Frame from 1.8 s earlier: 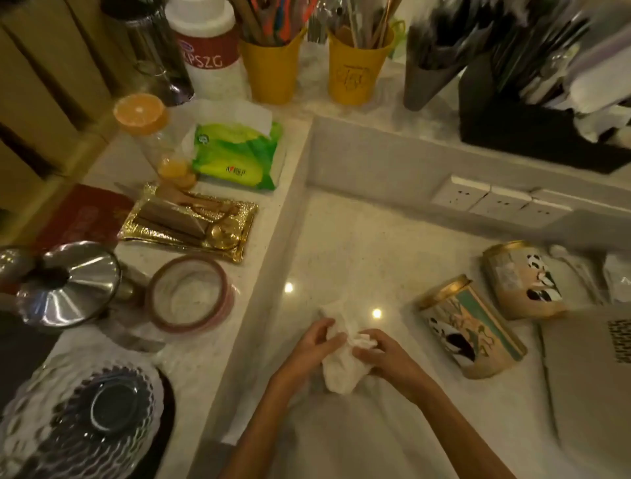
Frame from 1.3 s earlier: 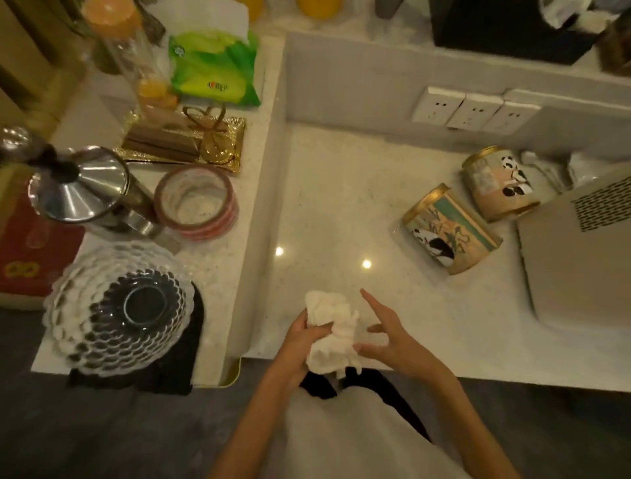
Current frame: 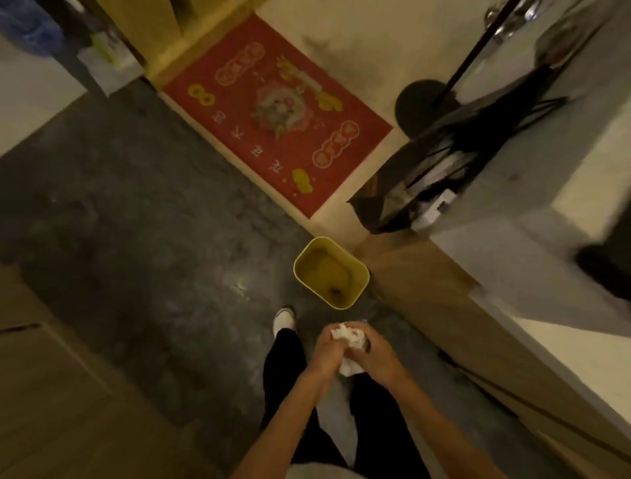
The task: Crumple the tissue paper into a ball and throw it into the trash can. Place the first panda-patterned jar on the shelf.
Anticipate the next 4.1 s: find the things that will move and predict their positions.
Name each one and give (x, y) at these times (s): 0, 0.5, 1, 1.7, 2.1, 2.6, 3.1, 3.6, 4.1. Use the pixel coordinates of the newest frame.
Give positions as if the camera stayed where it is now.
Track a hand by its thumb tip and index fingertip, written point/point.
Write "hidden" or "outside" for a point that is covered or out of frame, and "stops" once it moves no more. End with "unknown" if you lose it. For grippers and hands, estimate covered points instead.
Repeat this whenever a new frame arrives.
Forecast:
white tissue paper: (349, 346) (331, 274) stops
left hand: (345, 347)/(351, 333) (310, 278)/(308, 259) (318, 271)/(317, 266) outside outside outside outside outside outside
right hand: (348, 348)/(347, 329) (329, 284)/(332, 278) (375, 306)/(377, 316) outside outside outside outside outside outside

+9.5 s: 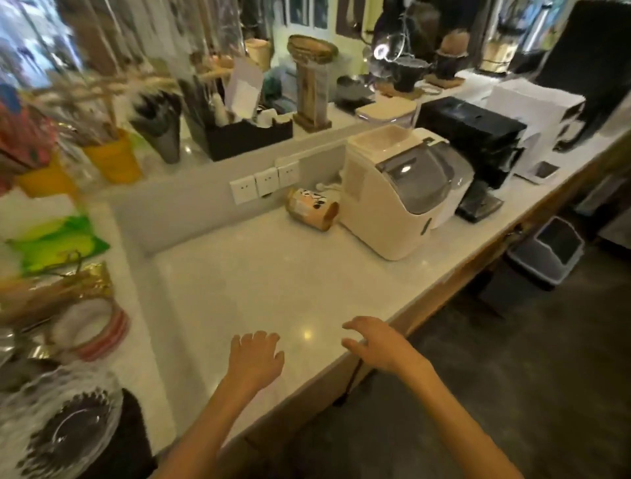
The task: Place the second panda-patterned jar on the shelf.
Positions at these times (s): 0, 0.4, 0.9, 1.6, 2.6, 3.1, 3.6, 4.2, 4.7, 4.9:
orange panda tin with white label: (313, 208) (313, 208) (319, 211) (304, 218) outside hidden hidden hidden hidden hidden
left hand: (282, 351)/(278, 338) (285, 282)/(279, 277) (312, 222)/(304, 226) (327, 216)/(290, 226) outside unknown
right hand: (344, 342)/(344, 326) (328, 239)/(327, 237) (319, 188)/(319, 197) (312, 195)/(306, 208) outside unknown

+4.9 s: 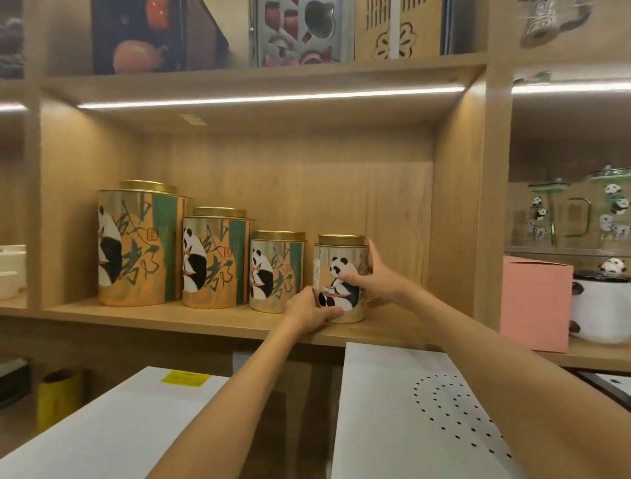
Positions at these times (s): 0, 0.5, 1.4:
right hand: (337, 276)/(363, 240) (354, 309)/(362, 291) (370, 320)/(367, 285)

